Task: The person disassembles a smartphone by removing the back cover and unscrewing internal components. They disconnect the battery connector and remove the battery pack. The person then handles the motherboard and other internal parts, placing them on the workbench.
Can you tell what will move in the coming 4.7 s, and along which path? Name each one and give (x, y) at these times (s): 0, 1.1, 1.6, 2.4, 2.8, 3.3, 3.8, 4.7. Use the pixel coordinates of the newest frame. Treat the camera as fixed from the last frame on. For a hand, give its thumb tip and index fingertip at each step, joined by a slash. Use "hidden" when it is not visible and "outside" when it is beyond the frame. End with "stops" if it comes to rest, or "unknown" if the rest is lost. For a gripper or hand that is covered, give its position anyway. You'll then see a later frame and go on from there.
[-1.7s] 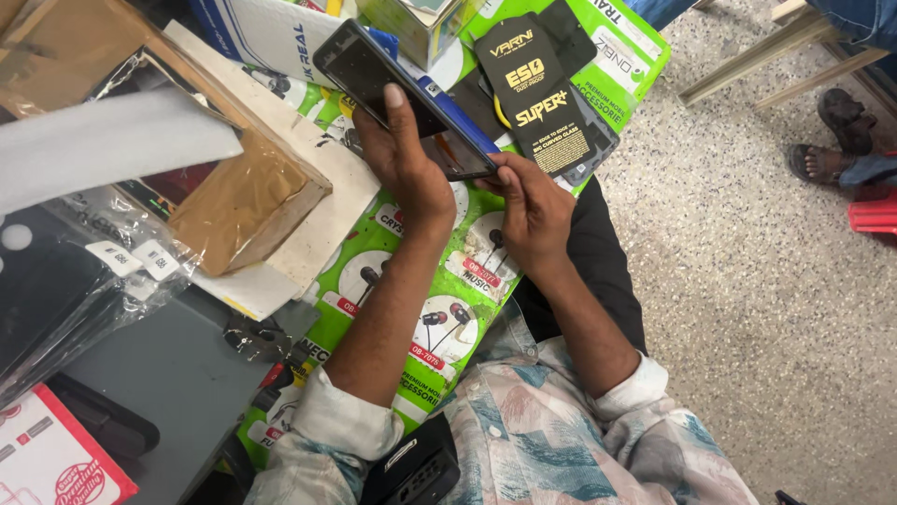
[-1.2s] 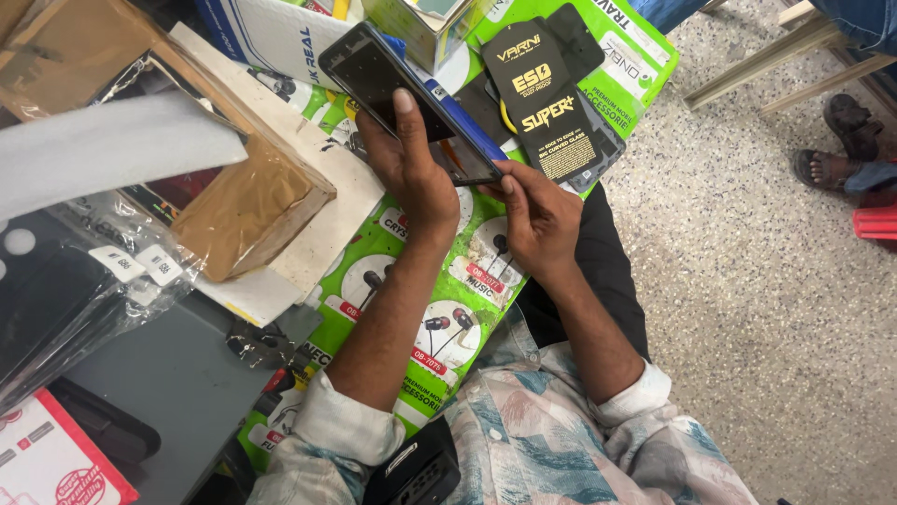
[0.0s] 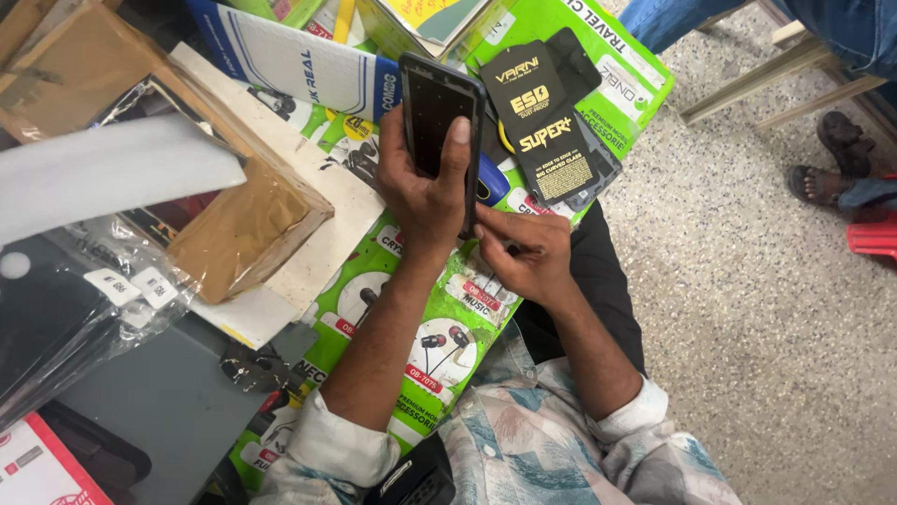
black smartphone chassis with orange flex cable: (440, 143) (444, 145) (483, 163) (449, 145) (449, 145) (453, 152) (475, 154) (503, 161)
left hand: (461, 125)/(430, 101) (420, 120)/(424, 108) (462, 127)/(460, 130) (424, 113)/(439, 124) (427, 118)/(438, 126) (425, 116)/(440, 136) (447, 115)/(454, 134) (493, 120)/(477, 139)
right hand: (483, 232)/(474, 200) (481, 222)/(485, 201) (545, 86)/(560, 64) (490, 216)/(490, 190) (488, 213)/(480, 186) (489, 223)/(486, 197) (513, 186)/(550, 122) (571, 144)/(560, 121)

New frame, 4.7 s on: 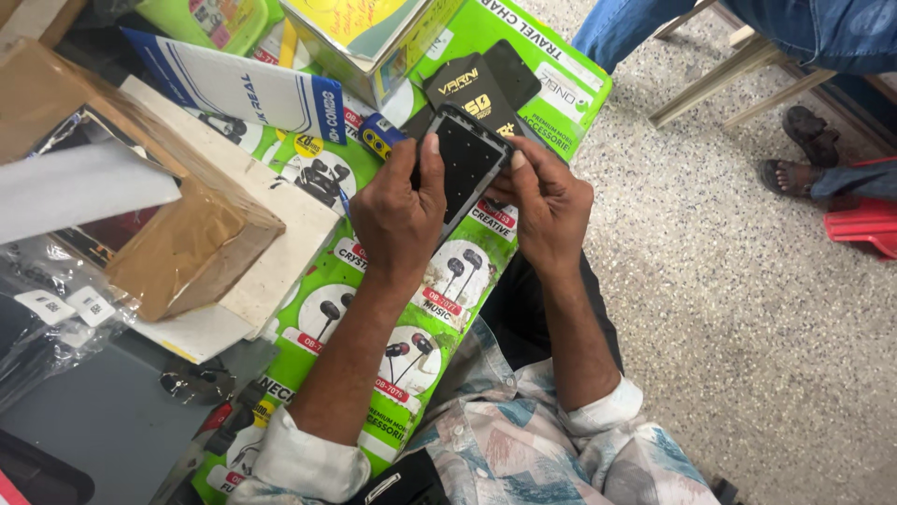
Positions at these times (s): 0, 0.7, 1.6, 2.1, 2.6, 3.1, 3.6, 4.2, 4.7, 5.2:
black smartphone chassis with orange flex cable: (451, 180) (439, 208) (502, 121) (436, 145) (439, 154) (438, 160) (435, 167) (464, 162) (460, 163) (477, 177)
left hand: (433, 141)/(422, 161) (464, 172)/(449, 163) (413, 188)/(391, 120) (381, 177)/(342, 110) (387, 191)/(357, 128) (369, 192)/(349, 148) (357, 190)/(346, 156) (379, 183)/(379, 155) (384, 202)/(377, 163) (403, 222)/(397, 183)
right hand: (516, 158)/(505, 137) (519, 219)/(504, 209) (546, 155)/(506, 156) (480, 175)/(503, 124) (481, 180)/(500, 142) (487, 184)/(502, 149) (480, 188)/(505, 151) (502, 160)/(533, 129) (507, 168)/(527, 131) (522, 171)/(530, 134)

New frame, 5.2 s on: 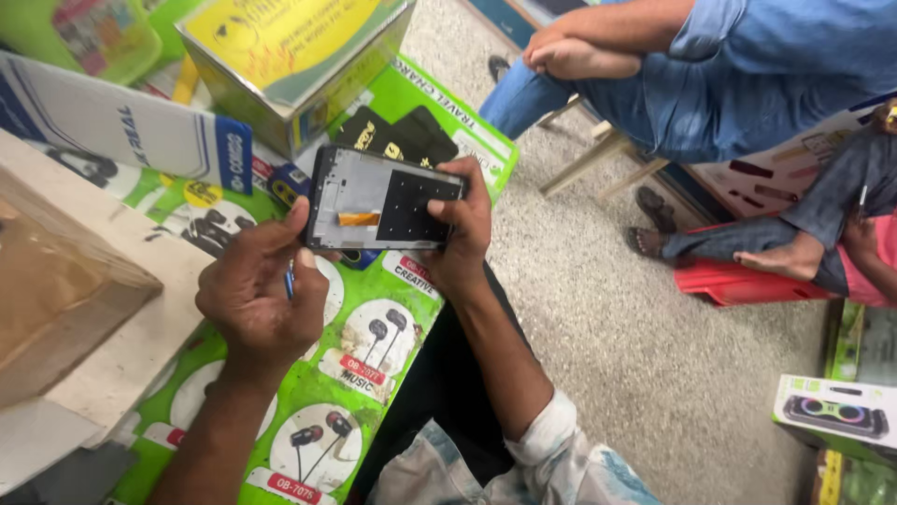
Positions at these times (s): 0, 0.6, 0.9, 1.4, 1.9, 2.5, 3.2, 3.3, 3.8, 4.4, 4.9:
black smartphone chassis with orange flex cable: (387, 202) (385, 203) (375, 204) (374, 195) (367, 195) (327, 220) (321, 217) (321, 217) (325, 224) (332, 227) (348, 225)
left hand: (300, 254)/(293, 208) (293, 251)/(288, 201) (287, 256)/(277, 211) (277, 233)/(273, 192) (324, 246)/(285, 192) (286, 263)/(215, 175) (287, 263)/(208, 177) (286, 261)/(212, 177) (251, 234)/(228, 192) (257, 231)/(238, 196) (264, 222)/(255, 194)
right hand: (435, 197)/(441, 160) (438, 201)/(446, 169) (432, 193)/(438, 164) (428, 200)/(442, 169) (413, 193)/(421, 168) (361, 212)/(379, 209) (362, 205)/(371, 199) (363, 204)/(371, 198) (364, 213)/(370, 212) (370, 214)/(375, 217) (380, 212)/(387, 215)

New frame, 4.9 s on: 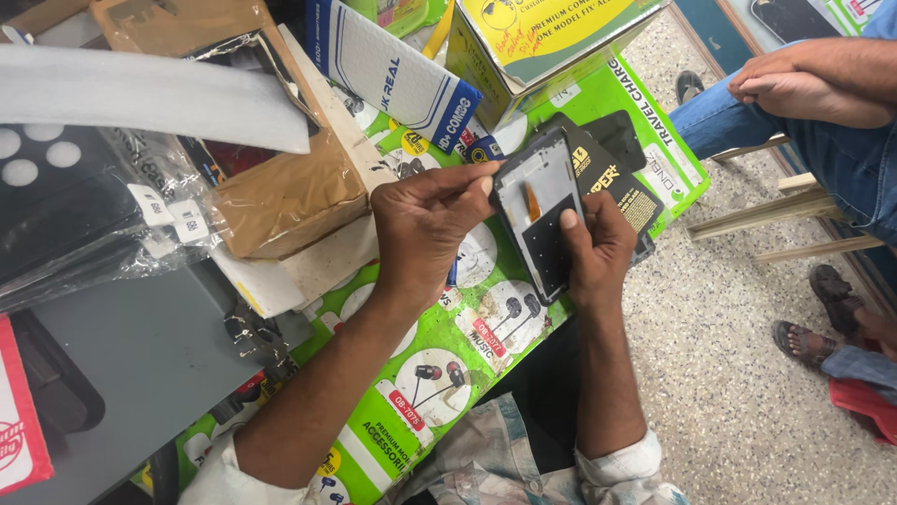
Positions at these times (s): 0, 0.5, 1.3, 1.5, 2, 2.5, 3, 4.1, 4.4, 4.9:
black smartphone chassis with orange flex cable: (542, 215) (544, 229) (536, 280) (534, 280) (531, 285) (531, 293) (576, 317) (495, 289) (497, 285) (498, 280)
left hand: (489, 190)/(489, 164) (492, 199)/(493, 181) (525, 255)/(550, 225) (519, 243)/(543, 221) (511, 236)/(530, 228) (495, 254)/(513, 243) (525, 292)/(533, 286) (560, 232)/(563, 248) (554, 237)/(564, 237) (537, 238)/(552, 258)
right hand: (567, 213)/(567, 218) (564, 222)/(566, 228) (567, 254)/(561, 252) (561, 251)/(558, 249) (561, 252)/(561, 250) (556, 260)/(561, 257) (591, 290)/(603, 279) (511, 293)/(587, 220) (514, 286)/(586, 233) (539, 264)/(596, 222)

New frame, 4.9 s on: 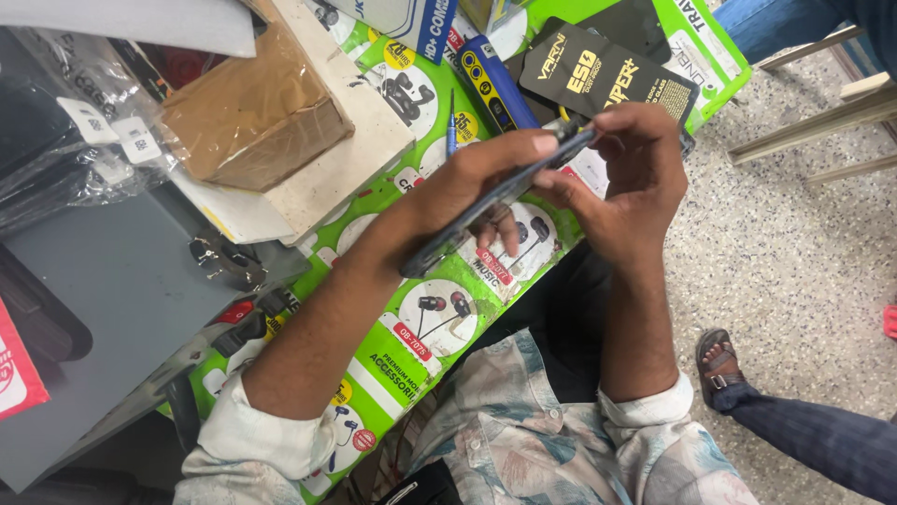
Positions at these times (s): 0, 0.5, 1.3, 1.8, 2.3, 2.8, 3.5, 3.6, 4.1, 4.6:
black smartphone chassis with orange flex cable: (498, 198) (490, 195) (462, 130) (471, 132) (440, 117) (411, 126) (577, 203) (579, 206) (567, 200) (551, 211)
left hand: (535, 142)/(558, 170) (527, 134)/(550, 168) (525, 107)/(434, 33) (523, 129)/(438, 43) (490, 95)/(388, 17) (361, 54)/(353, 28) (555, 210)/(573, 186) (567, 216)/(586, 187) (552, 215)/(566, 184) (541, 203)/(551, 171)
right hand: (542, 176)/(606, 120) (550, 166)/(576, 125) (499, 191)/(486, 182) (487, 203)/(488, 196) (475, 206)/(475, 200) (508, 250)/(472, 190) (647, 166)/(618, 160) (648, 168)/(619, 157) (643, 154)/(620, 141) (625, 153)/(603, 146)

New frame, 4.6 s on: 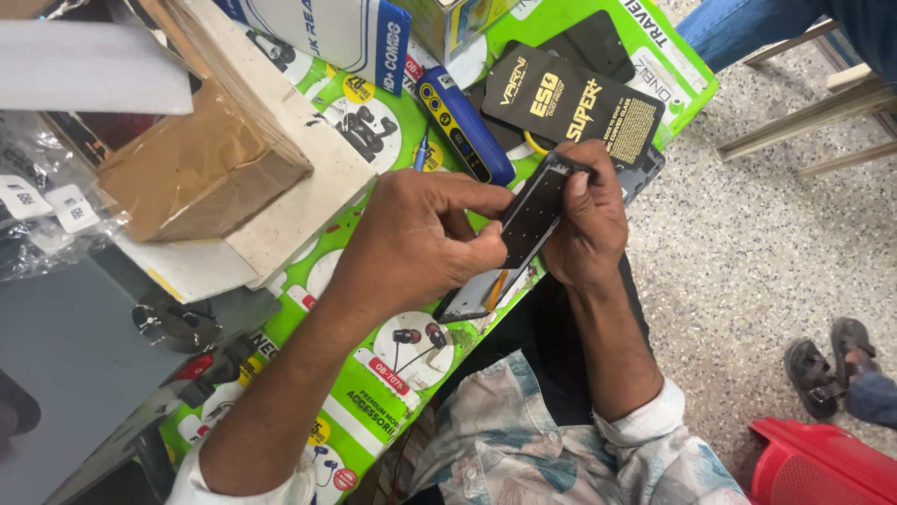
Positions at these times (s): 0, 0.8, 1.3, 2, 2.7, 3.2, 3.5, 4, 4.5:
black smartphone chassis with orange flex cable: (513, 238) (498, 247) (496, 244) (492, 247) (566, 240) (480, 167) (400, 128) (432, 129) (482, 173)
left hand: (499, 234)/(508, 201) (490, 199)/(488, 183) (480, 198)/(481, 184) (465, 178)/(455, 187) (435, 208)/(402, 165) (544, 215)/(458, 110) (481, 146)/(381, 67) (517, 194)/(388, 53) (525, 228)/(419, 90)
right hand: (585, 176)/(564, 170) (546, 192)/(532, 185) (546, 189)/(532, 179) (543, 191)/(530, 184) (635, 172)/(614, 166) (625, 185)/(551, 195) (513, 234)/(504, 203) (544, 213)/(550, 182) (530, 196)/(527, 179)

